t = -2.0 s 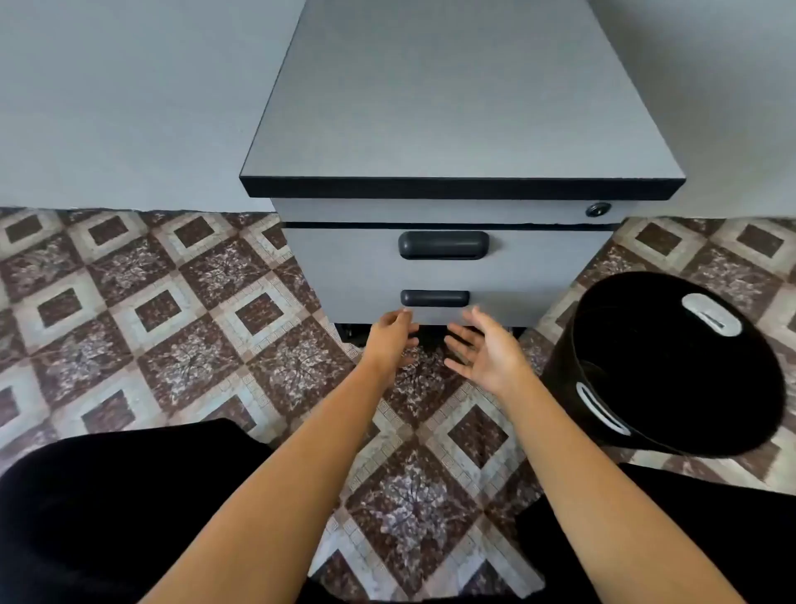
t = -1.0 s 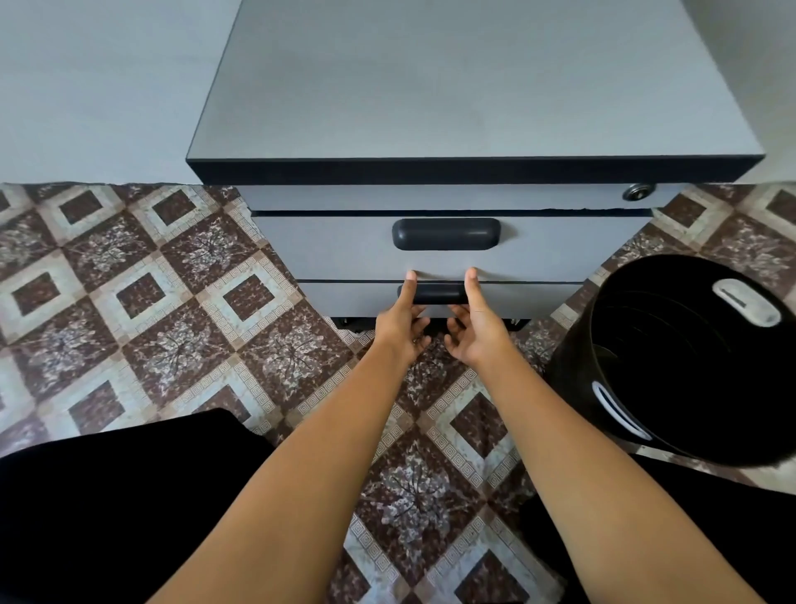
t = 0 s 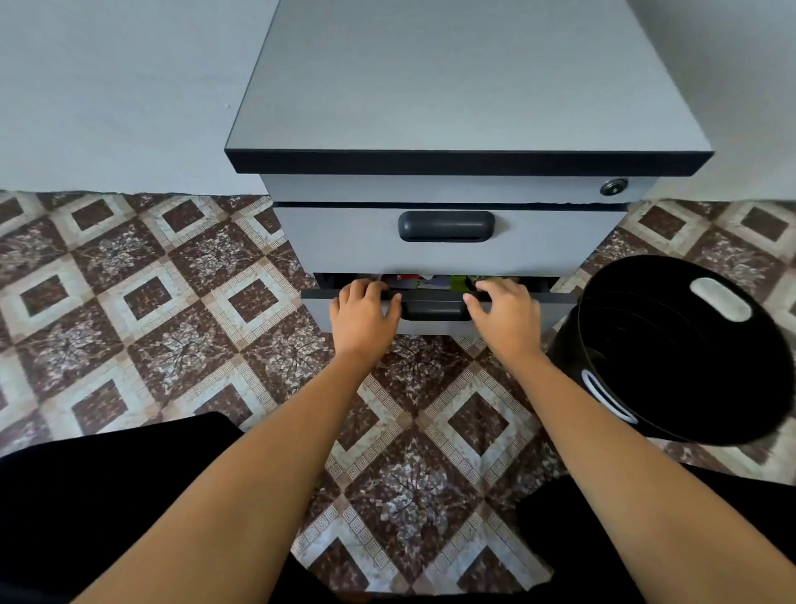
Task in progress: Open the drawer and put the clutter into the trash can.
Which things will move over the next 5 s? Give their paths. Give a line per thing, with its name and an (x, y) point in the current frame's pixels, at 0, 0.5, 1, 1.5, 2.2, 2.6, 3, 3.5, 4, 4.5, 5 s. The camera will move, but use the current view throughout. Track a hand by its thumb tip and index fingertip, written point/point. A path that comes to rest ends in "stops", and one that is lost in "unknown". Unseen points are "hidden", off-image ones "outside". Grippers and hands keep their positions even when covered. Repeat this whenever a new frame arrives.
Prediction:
gray cabinet drawer with black handle: (435, 304) (436, 310) (440, 355) (438, 391) (437, 406) (438, 406) (438, 400) stops
bundle of colorful cards and stapler packaging: (425, 281) (425, 281) (425, 281) (425, 281) (425, 281) (425, 281) (425, 281) (434, 337) stops
left hand: (396, 292)/(380, 282) (394, 305)/(377, 290) (396, 384)/(373, 372) (391, 456)/(363, 448) (390, 491)/(360, 482) (393, 488)/(361, 490) (378, 401)/(366, 384) (387, 362)/(349, 345) (392, 358)/(368, 341) (405, 361)/(360, 338) (414, 361)/(363, 332)
right hand: (469, 292)/(479, 281) (466, 308)/(477, 296) (470, 393)/(480, 372) (475, 459)/(482, 439) (473, 502)/(481, 484) (476, 503)/(479, 490) (509, 402)/(521, 376) (505, 383)/(534, 364) (467, 375)/(508, 358) (471, 357)/(502, 340) (483, 354)/(509, 338)

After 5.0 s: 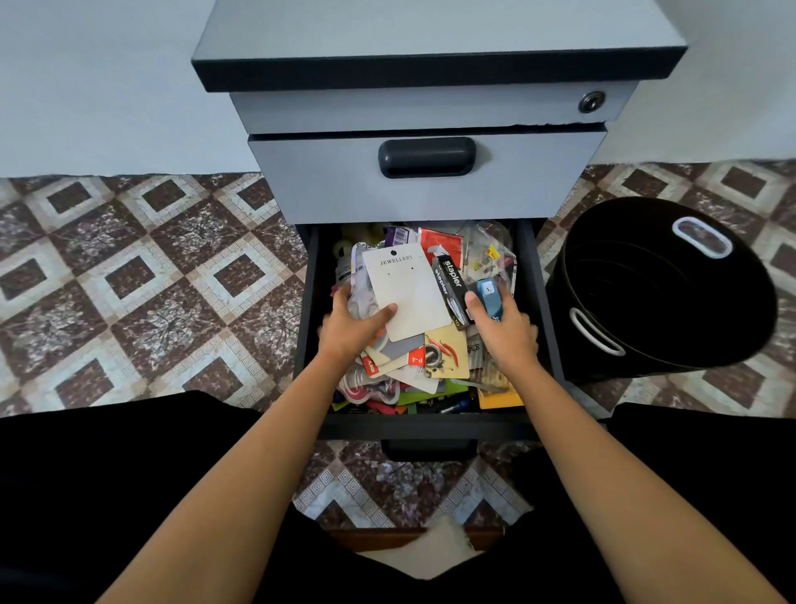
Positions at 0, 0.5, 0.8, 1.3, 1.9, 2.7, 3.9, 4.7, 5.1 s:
left hand: (401, 301)/(349, 283) (403, 306)/(350, 283) (405, 300)/(354, 270) (399, 303)/(361, 265) (395, 306)/(358, 272) (397, 305)/(370, 261) (415, 313)/(400, 276) (406, 317)/(397, 280) (417, 326)/(405, 282)
right hand: (470, 293)/(496, 282) (469, 292)/(499, 282) (465, 293)/(507, 265) (444, 295)/(509, 254) (437, 298)/(502, 263) (435, 306)/(460, 264) (439, 299)/(446, 267) (434, 306)/(447, 270) (437, 314)/(449, 278)

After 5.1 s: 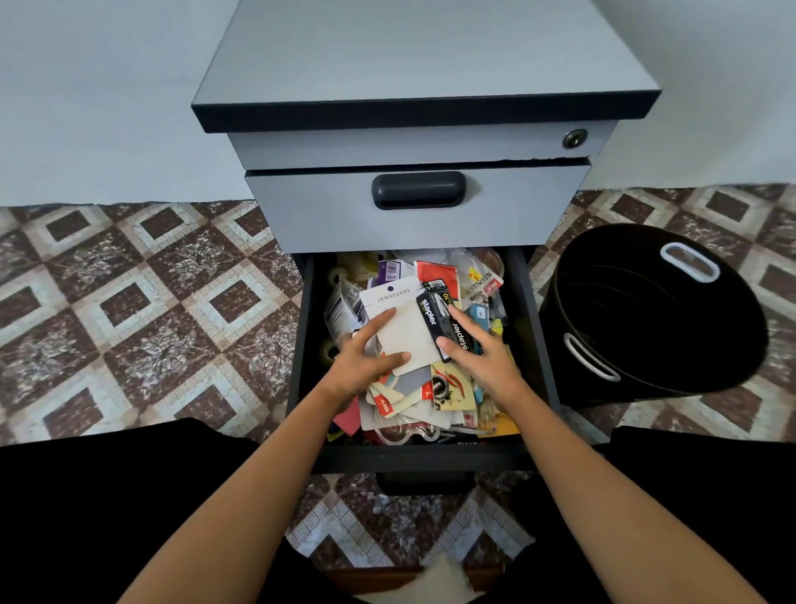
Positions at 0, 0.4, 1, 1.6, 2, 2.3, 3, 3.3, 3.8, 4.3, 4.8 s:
bundle of colorful cards and stapler packaging: (423, 345) (423, 336) (420, 343) (395, 351) (414, 341) (505, 325) (683, 292) (682, 291) (613, 319) stops
left hand: (412, 354)/(399, 310) (406, 343)/(395, 296) (393, 350)/(384, 297) (354, 365)/(346, 304) (383, 350)/(372, 287) (475, 332)/(469, 269) (671, 285)/(674, 231) (671, 280)/(668, 233) (648, 288)/(636, 259) (616, 268)/(617, 244) (491, 303)/(492, 279)
right hand: (431, 343)/(444, 306) (431, 325)/(443, 287) (426, 332)/(443, 284) (392, 343)/(410, 288) (426, 332)/(447, 274) (526, 318)/(555, 266) (743, 282)/(749, 248) (736, 271)/(737, 246) (679, 297)/(682, 280) (673, 280)/(670, 264) (526, 295)/(522, 265)

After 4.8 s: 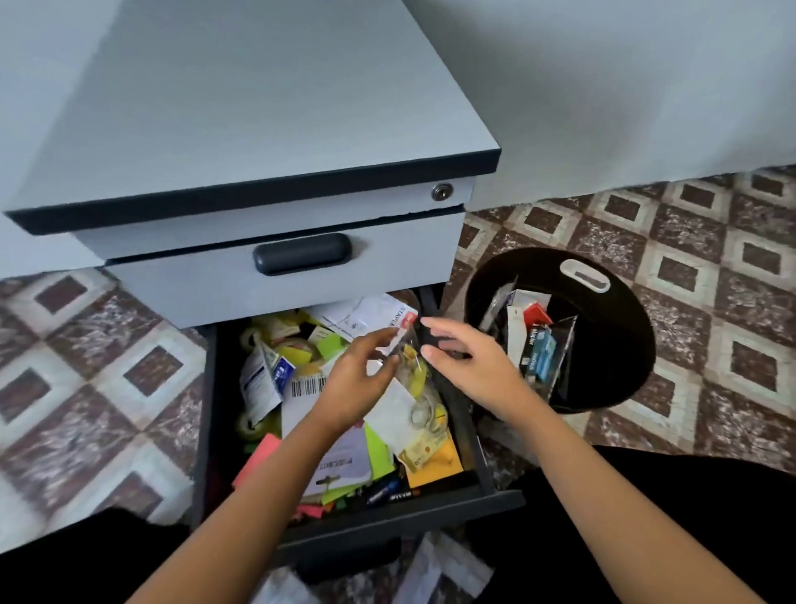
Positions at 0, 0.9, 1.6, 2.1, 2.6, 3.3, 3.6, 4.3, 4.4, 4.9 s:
bundle of white plastic packets: (342, 386) (341, 394) (347, 399) (350, 402) (349, 400) (350, 398) (342, 417) (329, 415) (328, 414) (324, 419)
left hand: (396, 353)/(396, 328) (307, 392)/(284, 359) (306, 413)/(297, 383) (326, 406)/(296, 383) (333, 414)/(293, 380) (296, 411)/(278, 378) (296, 411)/(280, 390) (322, 431)/(294, 403) (323, 430)/(292, 402) (316, 426)/(272, 393)
right hand: (421, 346)/(415, 316) (365, 364)/(378, 325) (371, 368)/(372, 334) (341, 387)/(362, 365) (365, 356)/(394, 328) (402, 347)/(397, 338) (379, 408)/(374, 400) (348, 418)/(386, 373) (348, 418)/(385, 376) (336, 419)/(373, 378)

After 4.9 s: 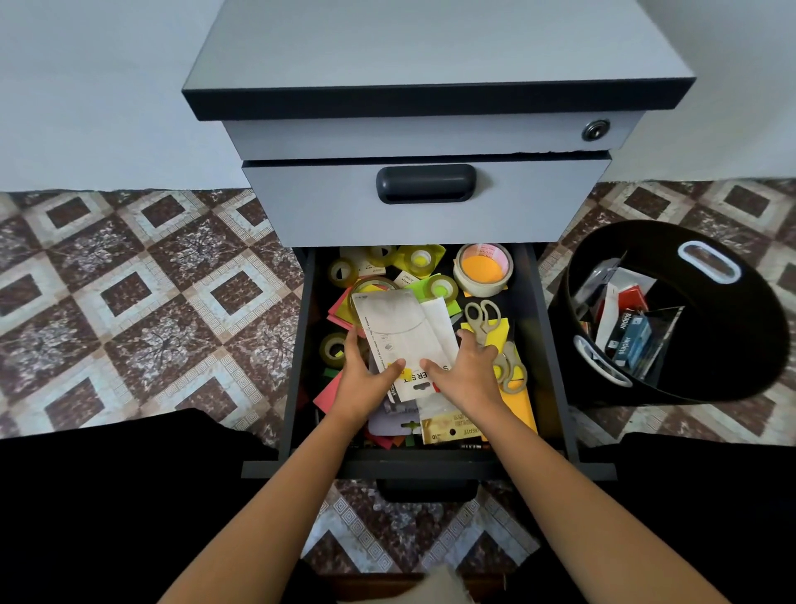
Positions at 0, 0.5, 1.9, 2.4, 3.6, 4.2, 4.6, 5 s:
bundle of white plastic packets: (409, 357) (405, 354) (407, 356) (464, 340) (631, 332) (635, 321) stops
left hand: (401, 361)/(360, 324) (397, 366)/(363, 314) (394, 357)/(379, 312) (458, 340)/(448, 290) (647, 290)/(629, 251) (576, 291)/(568, 254) (454, 329)/(446, 296) (390, 373)/(384, 343)
right hand: (420, 359)/(459, 329) (411, 355)/(438, 318) (407, 349)/(428, 301) (478, 335)/(494, 281) (673, 308)/(707, 279) (604, 295)/(624, 252) (476, 334)/(486, 284) (420, 378)/(427, 337)

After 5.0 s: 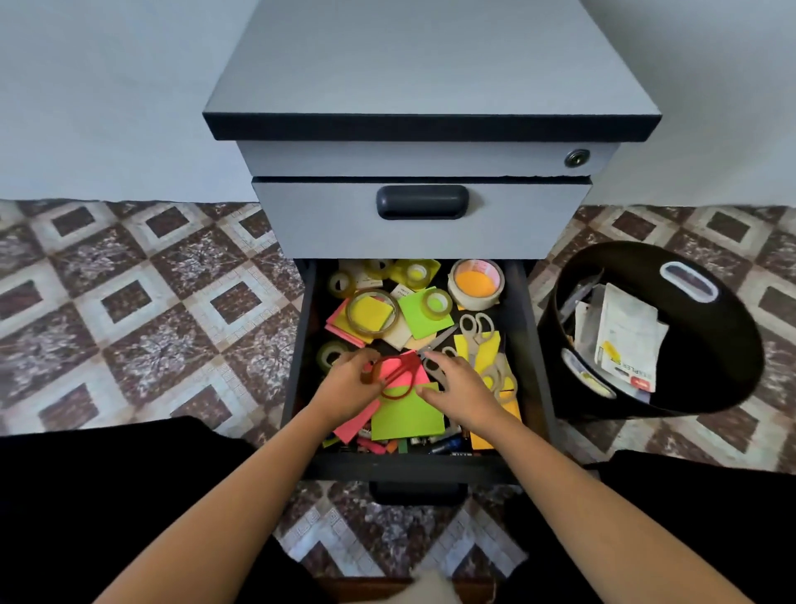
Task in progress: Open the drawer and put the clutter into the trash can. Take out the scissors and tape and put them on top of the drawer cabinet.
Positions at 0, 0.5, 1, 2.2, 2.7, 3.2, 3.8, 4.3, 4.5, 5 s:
red-handled scissors: (404, 366) (407, 365) (406, 367) (393, 230) outside outside outside outside outside outside
cream-handled scissors: (444, 374) (445, 375) (445, 371) (468, 179) outside outside outside outside outside outside
left hand: (385, 381)/(379, 353) (403, 383)/(383, 345) (397, 385)/(391, 366) (390, 256)/(394, 238) (378, 2)/(373, 15) outside/(377, 6) (405, 4)/(378, 3) (417, 12)/(385, 7) (411, 9)/outside (429, 100)/(426, 56)
right hand: (414, 386)/(421, 347) (446, 387)/(461, 385) (452, 385)/(461, 380) (464, 218)/(465, 201) outside outside/(439, 1) (443, 8)/(446, 26) (429, 14)/(435, 6) (437, 10)/outside (481, 69)/(476, 54)

